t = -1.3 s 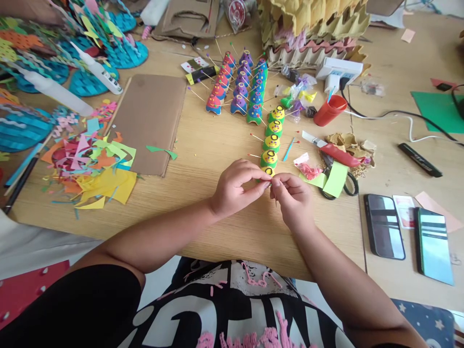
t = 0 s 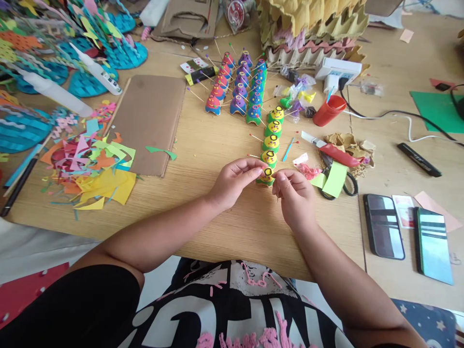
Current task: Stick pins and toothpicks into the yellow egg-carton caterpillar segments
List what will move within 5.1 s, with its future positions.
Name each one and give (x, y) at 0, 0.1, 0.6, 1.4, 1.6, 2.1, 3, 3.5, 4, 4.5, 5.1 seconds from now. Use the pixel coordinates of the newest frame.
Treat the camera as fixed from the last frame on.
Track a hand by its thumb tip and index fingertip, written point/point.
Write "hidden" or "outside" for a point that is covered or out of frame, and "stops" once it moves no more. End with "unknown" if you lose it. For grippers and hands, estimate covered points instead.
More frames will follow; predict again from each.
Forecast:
left hand: (264, 170)/(265, 167) (265, 171)/(266, 169) (269, 177)/(267, 175) (272, 184)/(272, 181) (271, 183)/(271, 180) (264, 172)/(266, 168) (268, 176)/(269, 171) (268, 173)/(268, 173) (269, 176)/(270, 174) (264, 172)/(269, 170) (267, 172)/(268, 174)
right hand: (277, 172)/(273, 178) (275, 174)/(271, 179) (274, 177)/(270, 182) (271, 180)/(272, 187) (273, 179)/(271, 187) (271, 179)/(272, 179) (269, 179)/(269, 181) (267, 180)/(269, 183) stops

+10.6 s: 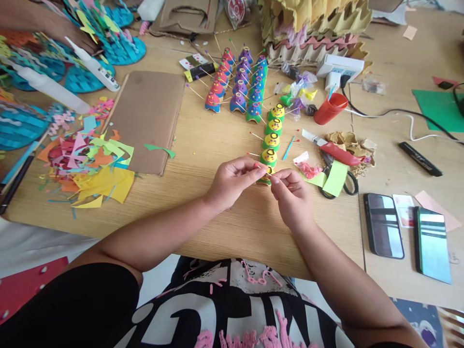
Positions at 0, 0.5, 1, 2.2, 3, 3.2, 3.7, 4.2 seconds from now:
wooden toothpick with a red tip: (266, 172) (262, 166) (265, 172) (254, 168) (253, 168) (253, 168) (253, 164) (253, 163)
left hand: (266, 171)/(266, 171) (263, 165)/(262, 167) (266, 170)/(263, 174) (253, 164)/(248, 167) (254, 163)/(247, 168) (254, 164)/(247, 168) (253, 160)/(246, 166) (252, 158)/(246, 163)
right hand: (271, 177)/(273, 180) (278, 173)/(272, 176) (271, 176)/(272, 181) (262, 183)/(266, 168) (260, 182)/(266, 169) (260, 183)/(266, 169) (260, 179)/(265, 165) (261, 179)/(266, 162)

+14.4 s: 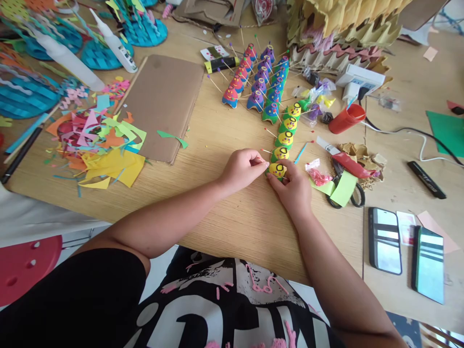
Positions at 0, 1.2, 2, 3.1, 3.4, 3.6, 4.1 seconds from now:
plain wooden toothpick: hidden hidden hidden (296, 174) (299, 168) (303, 164) (304, 172)
left hand: (268, 163)/(261, 169) (271, 168)/(266, 166) (267, 164)/(260, 167) (243, 129)/(251, 151) (266, 152)/(269, 147) (280, 181)/(290, 174) (292, 196)/(287, 193)
right hand: (268, 175)/(275, 165) (268, 176)/(276, 163) (268, 176)/(276, 164) (285, 171)/(294, 170) (304, 171)/(298, 168) (307, 173)/(298, 160) (303, 176)/(301, 173)

